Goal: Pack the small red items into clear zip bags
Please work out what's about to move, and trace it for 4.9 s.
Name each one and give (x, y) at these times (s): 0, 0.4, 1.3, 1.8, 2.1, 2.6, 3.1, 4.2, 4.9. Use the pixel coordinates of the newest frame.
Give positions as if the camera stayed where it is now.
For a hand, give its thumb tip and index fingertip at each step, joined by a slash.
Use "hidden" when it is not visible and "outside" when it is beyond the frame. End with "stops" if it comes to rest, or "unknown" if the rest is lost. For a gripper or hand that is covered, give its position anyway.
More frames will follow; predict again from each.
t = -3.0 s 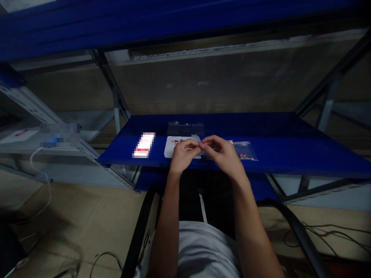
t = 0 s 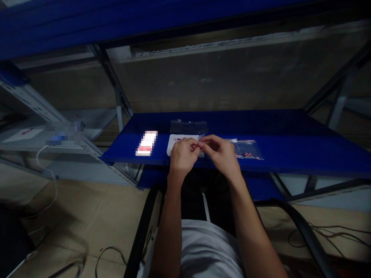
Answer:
small clear zip bag: (200, 144) (197, 141) (200, 145) (203, 144) (205, 140) (204, 140) (201, 144) (198, 145) (196, 128)
left hand: (200, 146)/(202, 148) (204, 146)/(201, 146) (197, 145)/(200, 149) (199, 145)/(202, 148) (202, 142)/(206, 138) (198, 145)/(204, 146) (196, 141)/(202, 136) (196, 147)/(198, 138) (178, 135)/(181, 132)
right hand: (199, 143)/(199, 143) (201, 142)/(201, 144) (199, 143)/(201, 143) (200, 148)/(202, 149) (203, 142)/(202, 146) (202, 143)/(200, 147) (203, 143)/(203, 149) (203, 142)/(204, 142) (200, 128)/(204, 129)

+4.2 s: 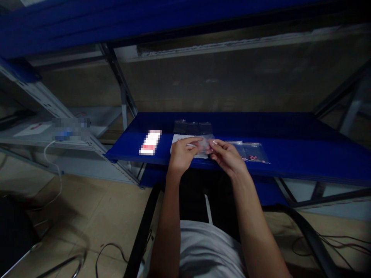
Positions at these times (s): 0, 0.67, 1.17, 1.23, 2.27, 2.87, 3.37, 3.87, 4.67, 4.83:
small clear zip bag: (203, 146) (201, 129) (193, 133) (192, 133) (194, 133) (208, 132) (204, 145) (207, 132) (195, 125) (195, 125)
left hand: (201, 148)/(204, 139) (182, 135)/(186, 133) (186, 137)/(190, 134) (186, 137)/(190, 134) (185, 135)/(190, 133) (199, 133)/(199, 134) (204, 135)/(205, 132) (202, 142)/(202, 133) (187, 128)/(191, 125) (187, 129)/(191, 126)
right hand: (209, 144)/(209, 143) (206, 128)/(210, 130) unknown

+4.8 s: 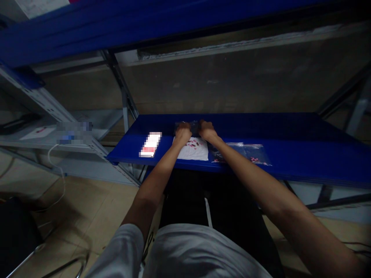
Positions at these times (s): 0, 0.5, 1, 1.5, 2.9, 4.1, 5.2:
small clear zip bag: (217, 155) (217, 155) (217, 153) (218, 152) (219, 150) (224, 146) (219, 148)
left hand: (187, 131)/(190, 128) (205, 138)/(208, 134) (213, 157)/(216, 156) (210, 156)/(213, 153) (215, 158)/(215, 161) (219, 148)/(217, 145) (217, 150)/(218, 150)
right hand: (198, 130)/(199, 127) (223, 139)/(222, 139) (220, 159)/(223, 161) (225, 156)/(226, 163) (228, 156)/(225, 156) (221, 151)/(222, 149) (218, 144)/(218, 151)

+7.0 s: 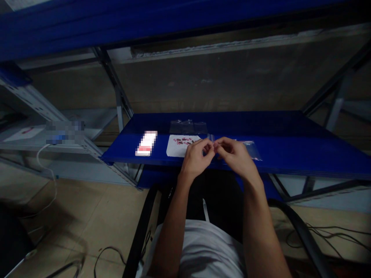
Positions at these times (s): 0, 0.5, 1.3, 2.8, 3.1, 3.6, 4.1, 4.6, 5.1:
small clear zip bag: (212, 143) (222, 144) (222, 145) (216, 144) (216, 143) (213, 144) (211, 143) (202, 142) (198, 141)
left hand: (213, 149)/(214, 151) (220, 151)/(223, 151) (216, 149)/(217, 152) (207, 145)/(216, 140) (212, 146)/(217, 141) (206, 144)/(213, 140) (198, 142)/(204, 136) (195, 139)/(197, 138) (192, 142)/(192, 143)
right hand: (214, 147)/(212, 148) (222, 150)/(222, 153) (224, 151)/(225, 153) (217, 144)/(217, 149) (217, 144)/(217, 149) (214, 144)/(215, 150) (214, 140)/(215, 144) (208, 147)/(210, 142) (204, 145)/(207, 142)

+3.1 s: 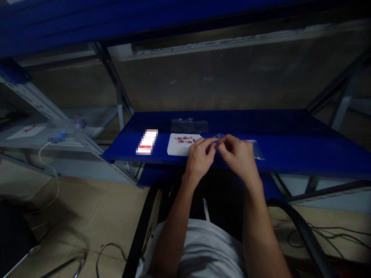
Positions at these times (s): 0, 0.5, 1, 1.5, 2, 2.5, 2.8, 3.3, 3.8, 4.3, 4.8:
small clear zip bag: (217, 142) (215, 142) (213, 142) (203, 141) (199, 139) (182, 137) (183, 138) (182, 138) (183, 138) (183, 138) (188, 132)
left hand: (213, 144)/(219, 140) (207, 143)/(214, 139) (199, 140)/(205, 134) (196, 138)/(198, 137) (193, 141)/(193, 142) (174, 144)/(174, 138) (178, 146)/(177, 136) (180, 146)/(178, 137) (179, 146)/(178, 137) (178, 146)/(177, 137) (176, 144)/(177, 138)
right hand: (219, 143)/(219, 148) (216, 143)/(216, 149) (215, 139)/(217, 143) (209, 146)/(211, 141) (206, 143)/(209, 141) (192, 133)/(188, 135) (192, 133)/(187, 137) (191, 134)/(185, 136) (190, 136)/(182, 131) (188, 136)/(185, 134) (196, 131)/(195, 129)

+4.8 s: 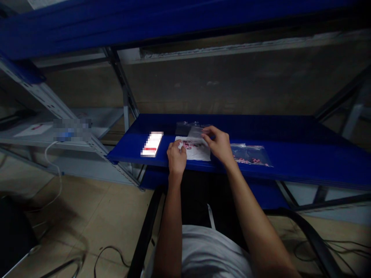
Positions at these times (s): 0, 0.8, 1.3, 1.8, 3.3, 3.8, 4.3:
small clear zip bag: (195, 135) (204, 152) (214, 142) (208, 129) stops
clear zip bag with red items: (239, 153) (239, 153) (239, 153) (239, 153) (239, 153) (250, 154) (254, 154)
left hand: (182, 147)/(183, 141) (199, 145)/(201, 143) (206, 149)/(211, 147) (203, 130)/(204, 127) (208, 133)/(213, 132) (233, 147)/(233, 144) (233, 144)/(234, 144)
right hand: (203, 135)/(202, 133) (209, 157)/(211, 151) (216, 144)/(218, 145) (211, 132)/(214, 131) (218, 128)/(215, 127) (258, 152)/(255, 151) (255, 151)/(254, 154)

